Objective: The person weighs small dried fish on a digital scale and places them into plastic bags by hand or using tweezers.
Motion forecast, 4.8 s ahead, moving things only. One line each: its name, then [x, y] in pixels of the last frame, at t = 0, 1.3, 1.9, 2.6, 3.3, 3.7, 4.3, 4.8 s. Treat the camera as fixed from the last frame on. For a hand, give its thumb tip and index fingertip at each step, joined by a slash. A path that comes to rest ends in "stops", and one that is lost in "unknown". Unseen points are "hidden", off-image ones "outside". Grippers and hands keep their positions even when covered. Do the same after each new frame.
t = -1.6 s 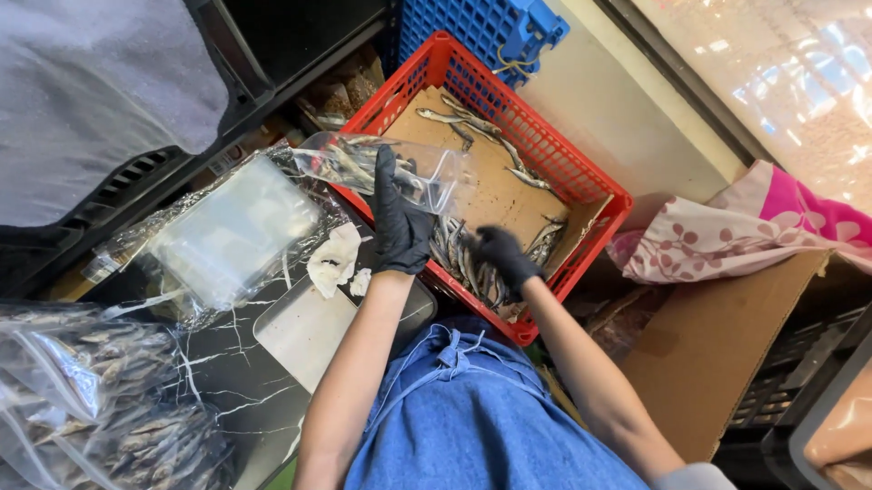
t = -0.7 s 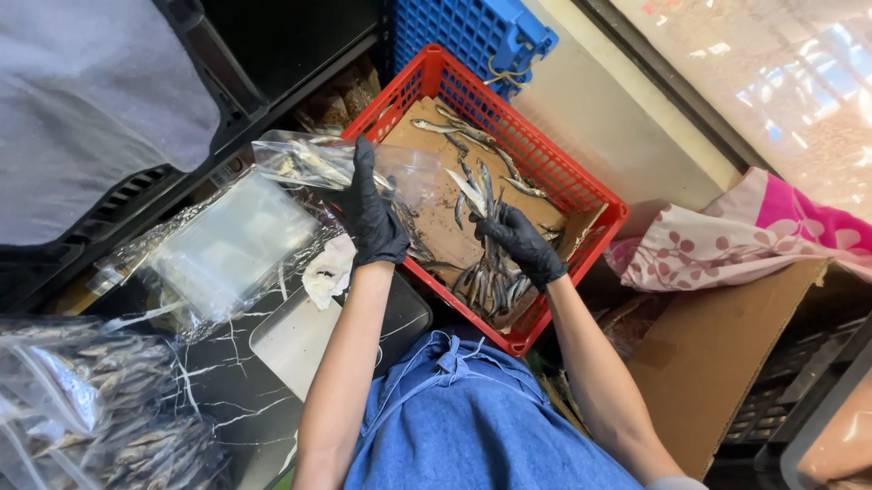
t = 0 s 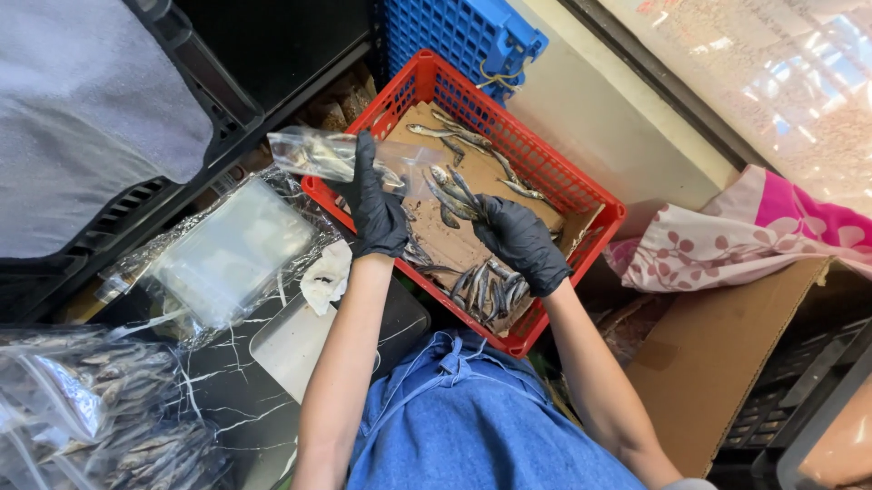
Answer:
clear zip bag of dried fish: [347, 162] [396, 179] [444, 196] [438, 197] [443, 202] [441, 198] [460, 148] [466, 146]
handful of dried fish: [456, 193] [456, 184] [467, 200] [463, 198] [466, 188] [468, 180] hidden hidden
left hand: [367, 135]/[339, 156] [395, 151]/[382, 181] [432, 159]/[458, 178] [397, 165]/[455, 189] [420, 165]/[440, 180] [416, 161]/[449, 179] [444, 198]/[471, 211] [389, 195]/[422, 218]
right hand: [472, 225]/[470, 202] [492, 209]/[488, 188] [471, 214]/[480, 196] [514, 173]/[512, 157] [473, 210]/[467, 194] [460, 186]/[466, 176] [500, 168]/[495, 164] [511, 143]/[512, 144]

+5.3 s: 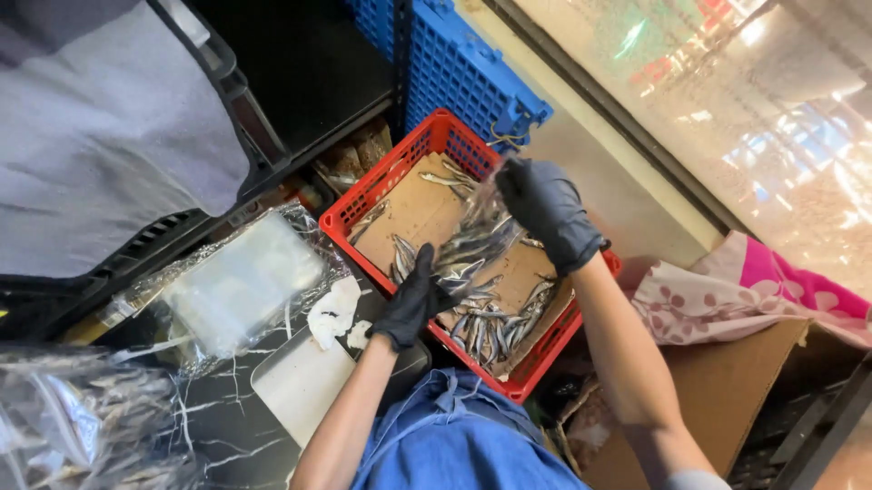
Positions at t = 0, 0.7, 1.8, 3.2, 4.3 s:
clear zip bag of dried fish: [474, 242] [415, 232] [378, 237] [409, 238] [434, 258]
left hand: [430, 239]/[439, 249] [361, 201]/[395, 212] [324, 211]/[344, 210] [359, 219]/[387, 206] [412, 256]/[402, 242]
right hand: [499, 180]/[506, 179] [477, 222]/[470, 222] [485, 265]/[480, 246] [438, 253]/[437, 222] [445, 304]/[454, 265]

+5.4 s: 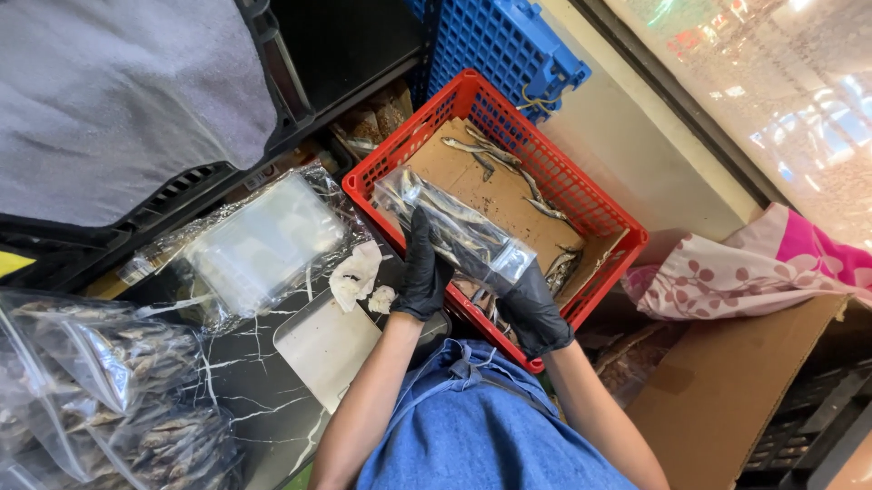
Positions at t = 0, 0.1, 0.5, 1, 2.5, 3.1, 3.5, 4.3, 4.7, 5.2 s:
clear zip bag of dried fish: [454, 229] [448, 223] [409, 216] [391, 217] [388, 218] stops
handful of dried fish: hidden hidden hidden hidden [454, 250] [460, 238] hidden hidden hidden [482, 231]
left hand: [420, 207]/[431, 214] [407, 194]/[423, 203] [373, 189]/[382, 187] [350, 193]/[354, 194] [336, 199]/[355, 194] [329, 204]/[352, 198] [333, 204]/[355, 198] [332, 204]/[357, 200] [335, 203]/[357, 198] [339, 197]/[336, 204]
right hand: [474, 257]/[479, 221] [476, 261]/[483, 225] [490, 267]/[490, 253] [482, 268]/[481, 256] [457, 257]/[462, 238] [463, 247]/[466, 233] [446, 254]/[454, 232] [441, 254]/[451, 241] [440, 260]/[450, 249] [490, 245]/[486, 231]

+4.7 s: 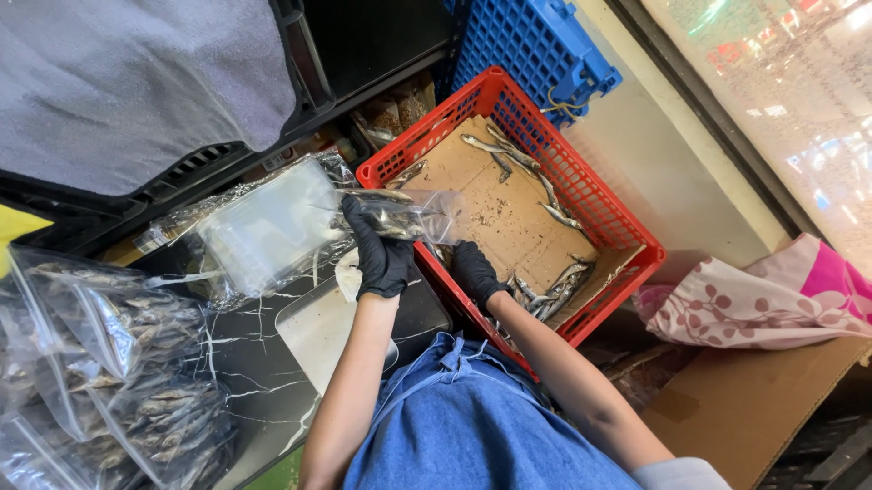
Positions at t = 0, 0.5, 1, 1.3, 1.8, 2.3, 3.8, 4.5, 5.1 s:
clear zip bag of dried fish: [396, 216] [392, 214] [418, 216] [427, 210] [423, 207] [452, 224] [497, 240] [471, 237] [428, 228]
handful of dried fish: hidden [492, 234] [468, 245] [465, 240] hidden hidden hidden hidden hidden
left hand: [347, 194]/[370, 191] [351, 189]/[348, 195] [370, 193]/[390, 179] [384, 189]/[403, 179] [392, 185]/[408, 175] [404, 208]/[433, 189] [439, 234]/[438, 210] [401, 220]/[405, 195] [367, 218]/[352, 206]
right hand: [449, 259]/[460, 249] [499, 250]/[496, 235] [473, 249]/[475, 253] [488, 251]/[485, 233] [449, 234]/[444, 221] [465, 253]/[456, 231] [535, 225]/[524, 205] [504, 251]/[494, 227] [501, 309]/[479, 280]

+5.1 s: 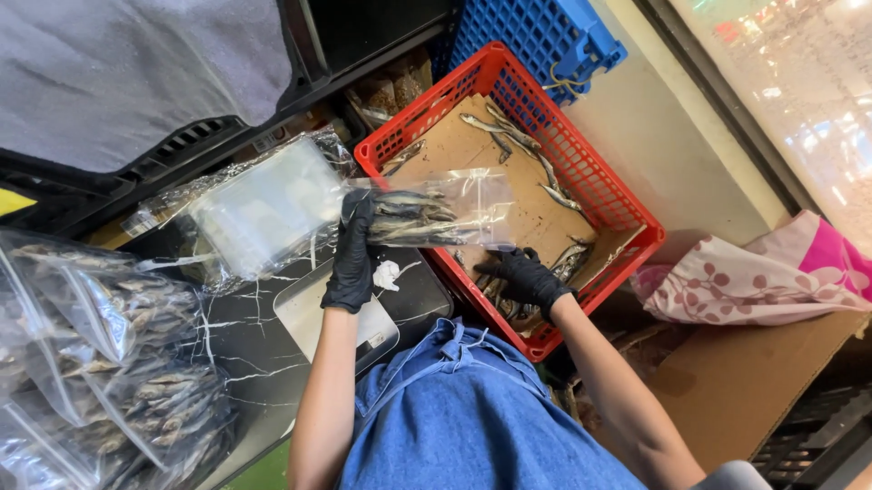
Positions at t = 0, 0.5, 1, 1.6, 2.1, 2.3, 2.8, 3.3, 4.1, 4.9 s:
clear zip bag of dried fish: [429, 211] [429, 217] [419, 211] [386, 201] [417, 221] [422, 225] [416, 230] [423, 244] [419, 243] [415, 247]
handful of dried fish: [497, 289] [490, 292] [494, 285] [480, 231] [314, 255] [354, 253] [420, 251] [362, 261] hidden hidden
left hand: [367, 201]/[351, 189] [368, 207]/[353, 194] [358, 202]/[345, 191] [331, 193]/[311, 181] [365, 207]/[332, 183] [372, 209]/[337, 183] [367, 219]/[343, 189] [375, 223]/[341, 190] [382, 244]/[363, 204] [369, 235]/[349, 214]
right hand: [502, 293]/[479, 264] [497, 290]/[485, 267] [501, 273]/[490, 263] [536, 232]/[521, 225] [483, 256]/[475, 252] [500, 251]/[484, 239] [506, 245]/[505, 240] [487, 246]/[486, 245] [445, 231]/[436, 223] [453, 257]/[449, 245]

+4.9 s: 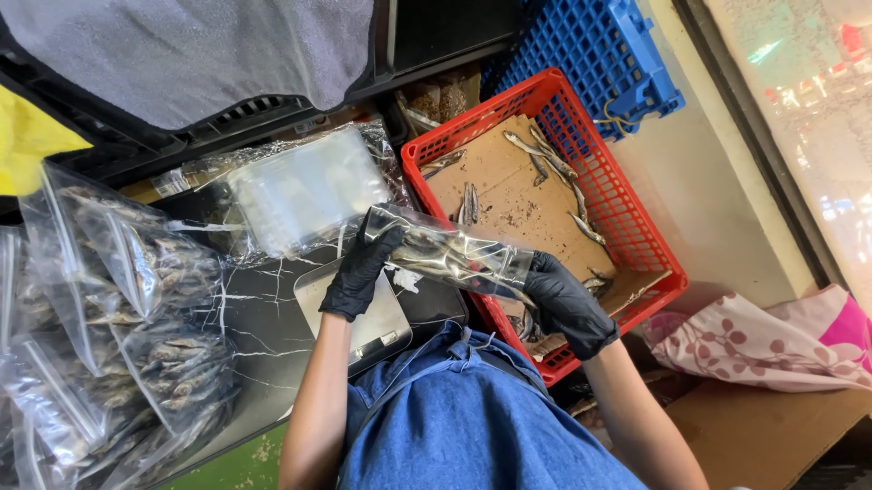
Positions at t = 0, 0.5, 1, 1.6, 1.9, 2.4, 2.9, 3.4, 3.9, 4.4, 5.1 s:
clear zip bag of dried fish: [450, 253] [454, 255] [456, 250] [473, 241] [476, 245] [437, 252] [337, 318] [348, 324] stops
left hand: [406, 234]/[388, 210] [404, 235]/[388, 214] [405, 230]/[398, 215] [409, 246]/[411, 226] [407, 237]/[402, 217] [397, 271]/[393, 248] [353, 332]/[291, 301] [384, 373]/[364, 357] [437, 268]/[412, 240] [477, 291]/[458, 250] [364, 365]/[310, 343]
right hand: [493, 271]/[489, 258] [517, 254]/[513, 243] [518, 266]/[510, 239] [510, 246]/[499, 216] [535, 247]/[520, 220] [492, 239]/[490, 242] [368, 307]/[363, 303] [413, 302]/[408, 283] [569, 284]/[568, 275] [528, 299]/[532, 293] [373, 301]/[366, 291]

